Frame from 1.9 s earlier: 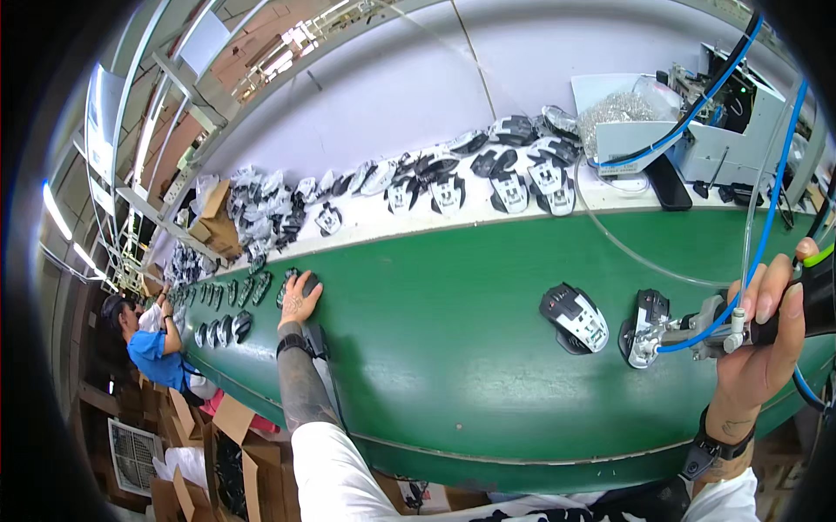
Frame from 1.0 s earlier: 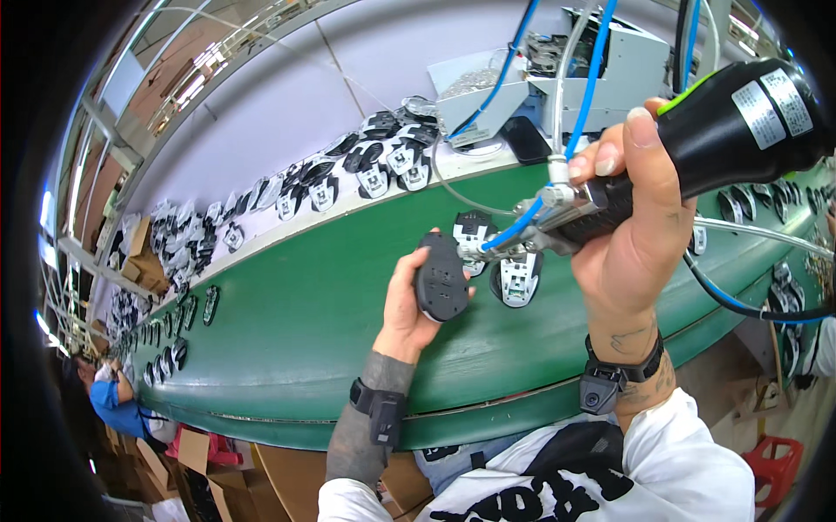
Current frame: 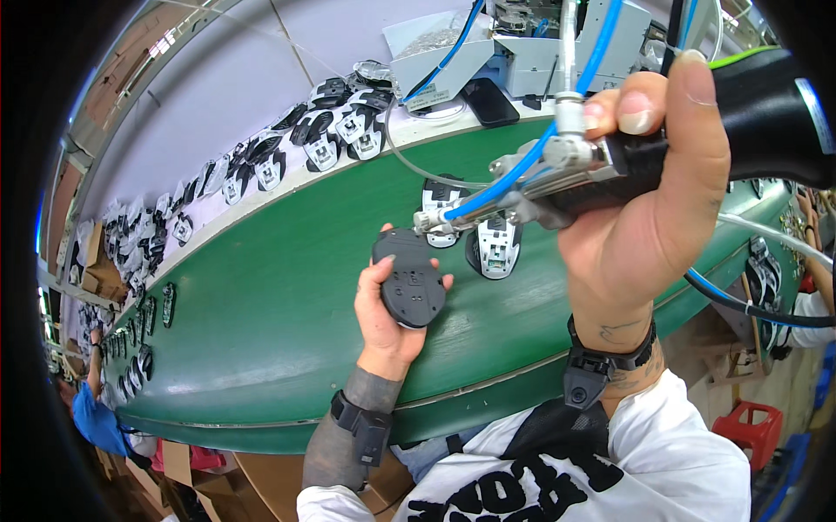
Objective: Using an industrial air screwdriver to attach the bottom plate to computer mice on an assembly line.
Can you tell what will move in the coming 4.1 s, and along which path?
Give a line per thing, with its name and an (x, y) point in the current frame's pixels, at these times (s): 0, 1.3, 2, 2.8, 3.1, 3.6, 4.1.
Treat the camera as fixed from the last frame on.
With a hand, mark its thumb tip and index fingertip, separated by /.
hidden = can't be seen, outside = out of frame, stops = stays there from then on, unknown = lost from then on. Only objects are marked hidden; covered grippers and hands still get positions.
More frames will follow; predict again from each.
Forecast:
black air screwdriver with green lever: (686, 141) (650, 142) (616, 178) (622, 197) (613, 210) (664, 102) (725, 191)
black and white computer mouse: (409, 277) (403, 273) (374, 270) (390, 267) (393, 269) (379, 244) (403, 251)
left hand: (388, 263)/(393, 228) (378, 255)/(409, 232) (342, 262)/(354, 221) (364, 258)/(376, 228) (366, 262)/(378, 230) (404, 252)/(376, 216) (428, 263)/(405, 229)
right hand: (714, 99)/(669, 125) (691, 91)/(638, 80) (542, 148)/(544, 78) (575, 169)/(534, 80) (544, 181)/(523, 89) (627, 69)/(586, 25) (696, 219)/(710, 164)

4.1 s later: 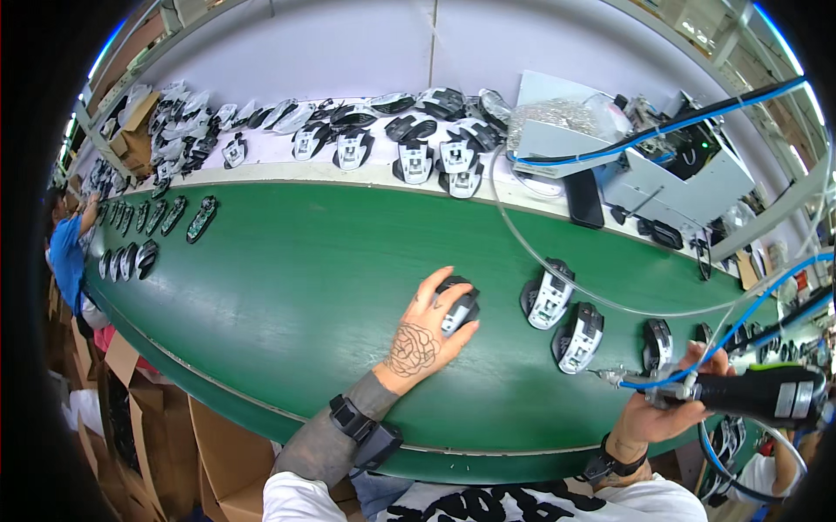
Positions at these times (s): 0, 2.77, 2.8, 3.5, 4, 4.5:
black air screwdriver with green lever: (731, 391) (716, 383) (719, 385) (723, 329) (722, 343) (717, 348)
black and white computer mouse: (456, 307) (510, 346) stops
black and white computer mouse: (146, 257) (273, 252) (286, 263) (471, 368) (461, 371) (468, 379)
left hand: (471, 325)/(465, 285) (283, 259)/(273, 227) (307, 270)/(299, 234) (451, 312)/(471, 283) (447, 322)/(471, 290) (453, 329)/(477, 294)
right hand: (702, 407)/(733, 362) (701, 412)/(727, 373) (706, 414)/(725, 362) (741, 361)/(706, 295) (759, 382)/(731, 301) (759, 394)/(725, 306)

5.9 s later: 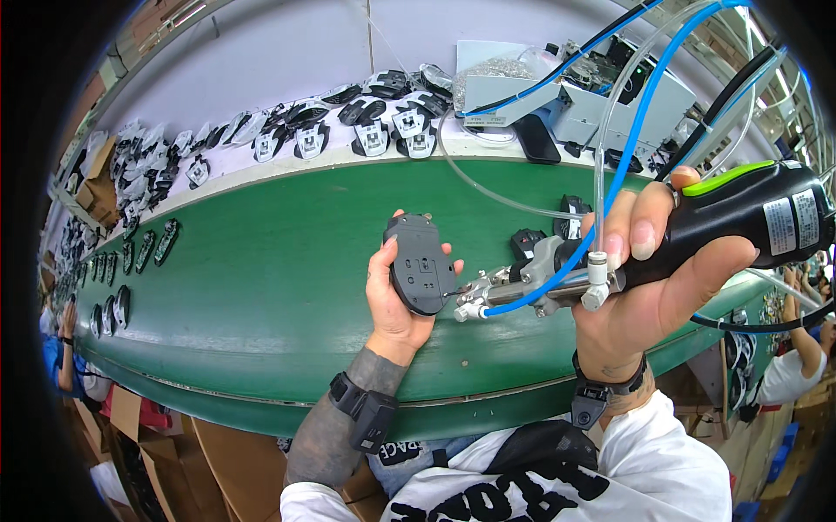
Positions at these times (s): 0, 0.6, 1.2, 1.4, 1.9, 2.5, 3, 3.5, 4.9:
black air screwdriver with green lever: (686, 235) (710, 241) (680, 249) (690, 227) (769, 323) stops
black and white computer mouse: (421, 265) (418, 266) (443, 275) (437, 274) (456, 274) (458, 273) (460, 272) (463, 274) (506, 267)
left hand: (391, 241)/(407, 212) (396, 242)/(406, 226) (421, 249)/(437, 228) (431, 242)/(431, 224) (462, 263)/(456, 247) (454, 276)/(441, 242) (467, 277)/(455, 246) (461, 284)/(447, 251) (472, 425)/(473, 421)
right hand: (747, 264)/(674, 165) (776, 273)/(713, 173) (753, 287)/(670, 171) (762, 268)/(681, 160) (653, 392)/(704, 340) (593, 473)/(586, 469) (605, 509)/(591, 510) (612, 503)/(597, 506) (589, 479)/(579, 481)

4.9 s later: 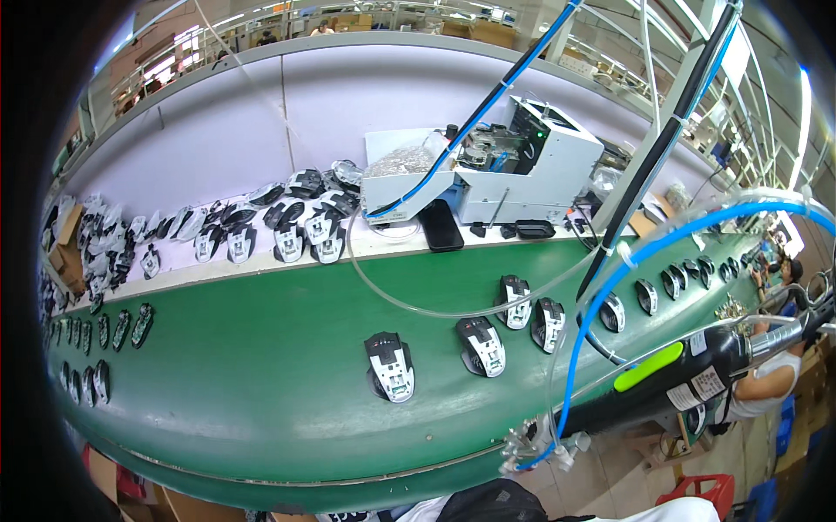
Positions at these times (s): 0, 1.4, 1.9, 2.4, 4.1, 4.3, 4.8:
black and white computer mouse: hidden hidden hidden hidden (167, 327) (170, 330) (193, 343)
right hand: outside (548, 499)/(551, 505) (563, 411)/(561, 418) (544, 377)/(552, 388) (544, 366)/(548, 367) (542, 365)/(547, 367) (588, 399)/(593, 380)

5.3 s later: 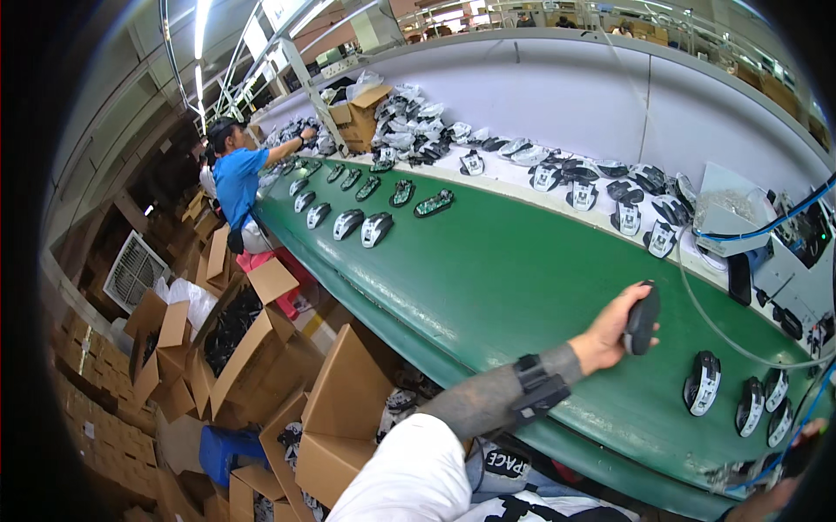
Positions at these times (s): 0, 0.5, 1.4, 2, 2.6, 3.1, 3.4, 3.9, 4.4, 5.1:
black air screwdriver with green lever: (794, 461) (814, 346) (815, 364) (811, 354) (807, 378) (803, 380) (810, 391) (805, 395) (801, 394) (808, 382)
black and white computer mouse: (641, 318) (642, 355) (638, 357) (643, 359) (633, 330) (632, 332) (636, 341) (641, 347) (643, 350) (652, 352)
left hand: (651, 290)/(656, 288) (656, 331)/(669, 318) (659, 333)/(666, 323) (660, 331)/(675, 319) (641, 304)/(653, 287) (641, 304)/(651, 289) (647, 313)/(656, 302) (652, 319)/(664, 305) (653, 323)/(665, 309) (665, 352)/(664, 313)

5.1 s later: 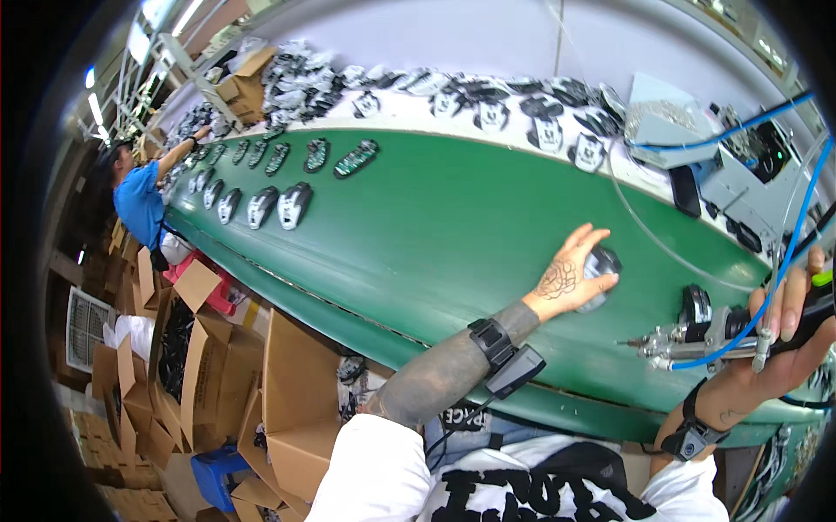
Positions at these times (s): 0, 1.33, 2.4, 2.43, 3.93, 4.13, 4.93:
black air screwdriver with green lever: (790, 320) (780, 284) (777, 276) (776, 276) (809, 293) (811, 292) (820, 302)
black and white computer mouse: (597, 277) (619, 306) stops
black and white computer mouse: (294, 205) (375, 155) (382, 164) (380, 165) (626, 285) (631, 290) (628, 283)
left hand: (611, 278)/(603, 234) (378, 174)/(373, 144) (378, 187)/(379, 155) (380, 186)/(378, 152) (597, 276)/(602, 244) (602, 286)/(613, 259) (592, 249)/(610, 256)

